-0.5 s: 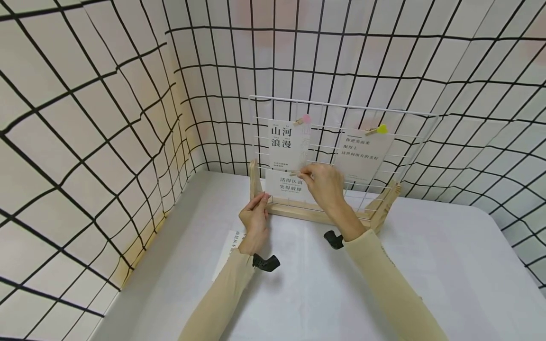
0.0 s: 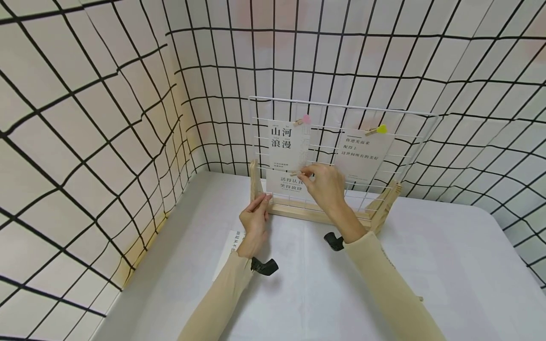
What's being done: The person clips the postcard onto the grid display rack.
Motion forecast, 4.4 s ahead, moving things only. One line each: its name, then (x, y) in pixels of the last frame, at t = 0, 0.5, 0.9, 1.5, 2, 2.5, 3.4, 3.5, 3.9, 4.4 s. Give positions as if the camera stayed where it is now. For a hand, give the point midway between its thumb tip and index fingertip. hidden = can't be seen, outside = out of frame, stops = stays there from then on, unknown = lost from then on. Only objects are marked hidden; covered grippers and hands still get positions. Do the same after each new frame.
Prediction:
white postcard with three lines of text: (229, 251) (229, 251) (229, 251) (229, 251) (229, 251) (251, 266) (259, 268) (260, 268) (258, 270) (255, 270)
left hand: (272, 195) (266, 197) (254, 208) (236, 227) (235, 237) stops
right hand: (303, 173) (318, 177) (349, 197) (389, 253) (415, 284) (422, 292) (411, 291) (411, 290) (417, 285) (419, 280)

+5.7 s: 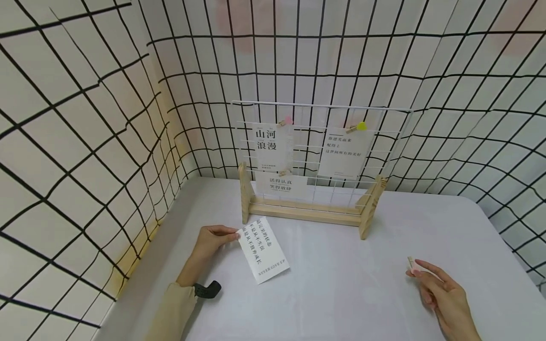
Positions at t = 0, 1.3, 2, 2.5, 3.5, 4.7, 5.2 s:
white postcard with three lines of text: (263, 249) (319, 212) (333, 200) (336, 196) (340, 195) stops
wooden clip with pink decoration: (412, 265) (404, 263) (373, 210) (359, 195) (364, 185) stops
left hand: (242, 234) (293, 215) (309, 208) (312, 206) (317, 205) stops
right hand: (418, 265) (408, 264) (380, 215) (369, 199) (373, 188) (374, 185) (372, 183)

